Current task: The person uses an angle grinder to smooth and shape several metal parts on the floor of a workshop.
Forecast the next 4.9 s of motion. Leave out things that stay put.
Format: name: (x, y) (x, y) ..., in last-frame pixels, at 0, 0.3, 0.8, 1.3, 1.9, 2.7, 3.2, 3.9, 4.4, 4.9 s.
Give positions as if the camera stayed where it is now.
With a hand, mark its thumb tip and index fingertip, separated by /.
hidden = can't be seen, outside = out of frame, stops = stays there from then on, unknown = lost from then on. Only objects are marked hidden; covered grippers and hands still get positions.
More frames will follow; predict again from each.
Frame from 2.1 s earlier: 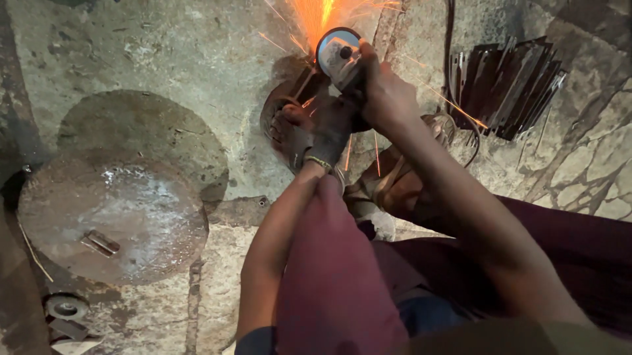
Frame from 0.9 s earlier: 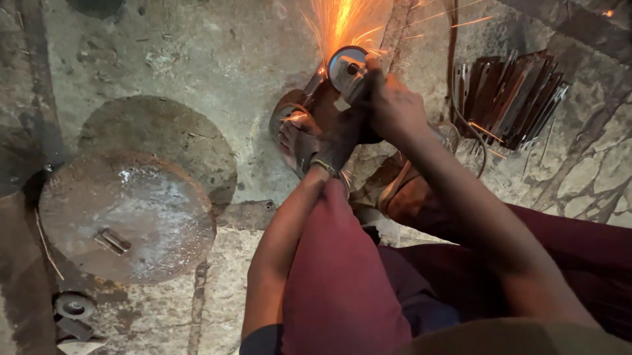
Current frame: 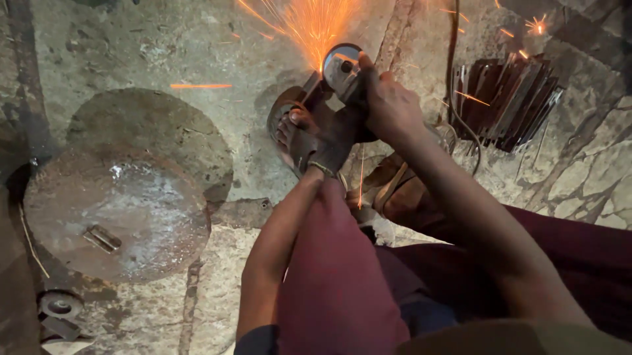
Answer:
angle grinder with blue disc: (355, 91) (357, 91) (364, 87) (361, 78) (348, 78) (342, 74) (344, 76) (347, 77) (348, 78) (355, 79)
left hand: (358, 115)/(365, 112) (359, 109)/(370, 110) (365, 108)/(368, 113) (361, 103)/(364, 104) (360, 88)/(369, 87) (359, 88)/(372, 80) (363, 86)/(372, 82) (364, 88)/(373, 89) (360, 93)/(370, 92) (365, 96)/(370, 103)
right hand: (365, 106)/(367, 53) (367, 108)/(366, 52) (369, 108)/(380, 51) (366, 102)/(377, 44) (357, 95)/(336, 46) (355, 88)/(327, 47) (353, 87)/(322, 50) (357, 92)/(327, 47) (360, 100)/(357, 44) (355, 106)/(364, 50)

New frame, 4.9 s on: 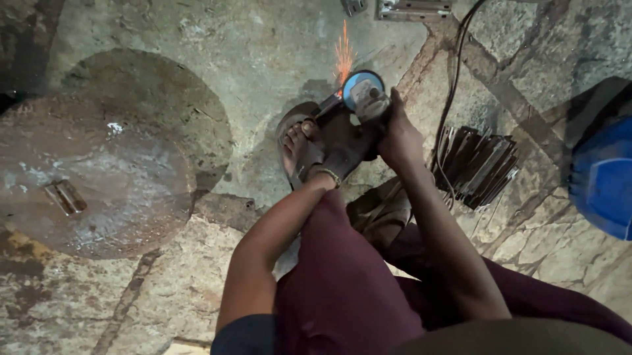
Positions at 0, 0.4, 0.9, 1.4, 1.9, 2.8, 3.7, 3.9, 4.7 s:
angle grinder with blue disc: (373, 110) (377, 116) (380, 120) (382, 123) (378, 125) (376, 122) (368, 122) (382, 121) (436, 112)
left hand: (370, 129)/(372, 136) (376, 134)/(378, 147) (372, 149)/(371, 137) (370, 156)/(375, 144) (363, 150)/(368, 145) (369, 140)/(366, 146) (363, 143)/(360, 146) (364, 146)/(364, 148) (336, 109)/(319, 91)
right hand: (377, 129)/(399, 87) (376, 133)/(404, 94) (377, 134)/(410, 102) (383, 137)/(411, 106) (390, 144)/(409, 103) (383, 136)/(405, 100) (383, 137)/(400, 97) (381, 136)/(413, 94) (430, 110)/(452, 89)

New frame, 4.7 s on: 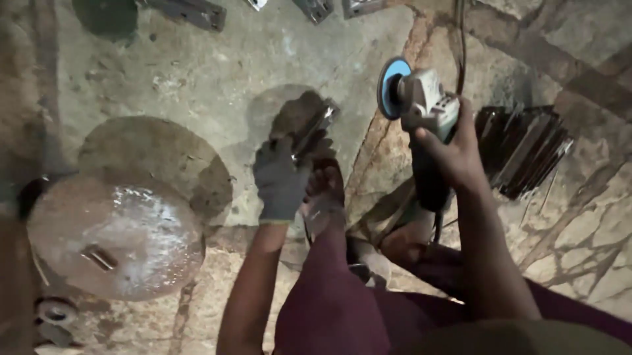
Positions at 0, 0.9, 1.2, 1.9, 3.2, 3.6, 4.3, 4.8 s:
angle grinder with blue disc: (431, 128) (387, 121) (375, 113) (371, 115) (369, 120) (366, 117) (360, 125) (385, 116)
metal channel bracket with holes: (312, 132) (314, 107) (311, 108) (317, 93) (315, 101) (314, 99) (314, 104) (316, 120)
left hand: (313, 148)/(292, 134) (320, 130)/(310, 122) (320, 132)/(312, 124) (326, 118)/(309, 98) (327, 122)/(309, 102) (328, 129)/(305, 101) (321, 130)/(309, 118) (303, 133)/(306, 142)
right hand: (419, 132)/(449, 92) (380, 134)/(385, 99) (362, 127)/(368, 96) (358, 126)/(366, 100) (356, 128)/(364, 108) (355, 125)/(363, 104) (351, 140)/(363, 105) (380, 144)/(398, 93)

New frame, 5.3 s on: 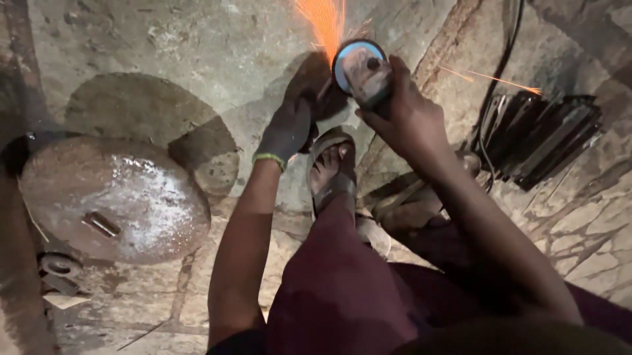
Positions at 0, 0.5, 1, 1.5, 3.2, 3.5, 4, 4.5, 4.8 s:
angle grinder with blue disc: (375, 89) (370, 98) (365, 90) (372, 71) hidden (389, 81) (386, 106) (390, 163) (386, 151)
left hand: (307, 96)/(300, 103) (303, 87)/(311, 106) (301, 85)/(317, 115) (300, 87)/(307, 110) (300, 84)/(313, 120) (299, 81)/(308, 104) (300, 86)/(306, 106) (296, 93)/(313, 119) (293, 95)/(310, 120)
right hand: (362, 116)/(398, 55) (353, 121)/(396, 61) (350, 118)/(391, 52) (363, 107)/(394, 34) unknown

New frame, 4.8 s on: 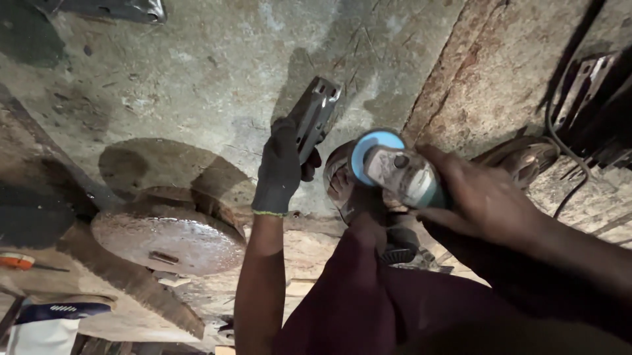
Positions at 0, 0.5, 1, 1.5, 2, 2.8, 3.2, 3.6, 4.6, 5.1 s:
angle grinder with blue disc: (413, 181) (374, 106) (445, 146) (425, 153) (413, 155) (361, 136) (373, 139) (381, 147) (453, 143) (430, 152)
metal channel bracket with holes: (315, 116) (315, 119) (312, 124) (310, 119) (304, 115) (304, 127) (317, 119) (309, 115) (330, 135) (349, 161)
left hand: (285, 119)/(316, 137) (295, 124)/(312, 150) (315, 152)/(297, 137) (310, 148)/(293, 136) (314, 154)/(284, 129) (333, 164)/(301, 128) (331, 163)/(297, 130) (304, 148)/(304, 132) (330, 167)/(317, 137) (354, 180)/(342, 167)
right hand: (416, 213)/(419, 141) (378, 151)/(399, 57) (433, 181)/(454, 99) (412, 189)/(433, 118) (409, 189)/(427, 111) (364, 174)/(376, 93) (378, 176)/(385, 97) (386, 180)/(394, 105) (447, 179)/(470, 105) (427, 190)/(443, 110)

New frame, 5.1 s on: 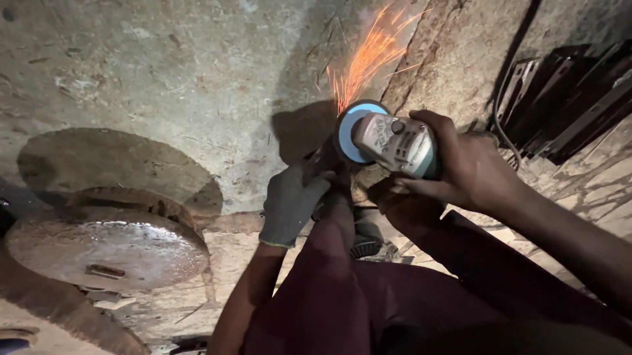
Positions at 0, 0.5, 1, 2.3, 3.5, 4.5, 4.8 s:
angle grinder with blue disc: (405, 148) (422, 150) (422, 160) (404, 158) (392, 155) (382, 163) (395, 148)
metal channel bracket with holes: (324, 158) (327, 155) (297, 140) (304, 140) (306, 139) (301, 136) (303, 142)
left hand: (331, 177)/(316, 164) (331, 176)/(312, 170) (306, 173)/(292, 153) (316, 174)/(278, 139) (311, 167)/(293, 169) (307, 168)/(297, 166) (308, 169)/(289, 162)
right hand: (402, 184)/(416, 108) (411, 187)/(429, 114) (411, 194)/(427, 125) (403, 180)/(410, 130) (392, 187)/(407, 127) (384, 195)/(396, 129) (393, 171)/(402, 119)

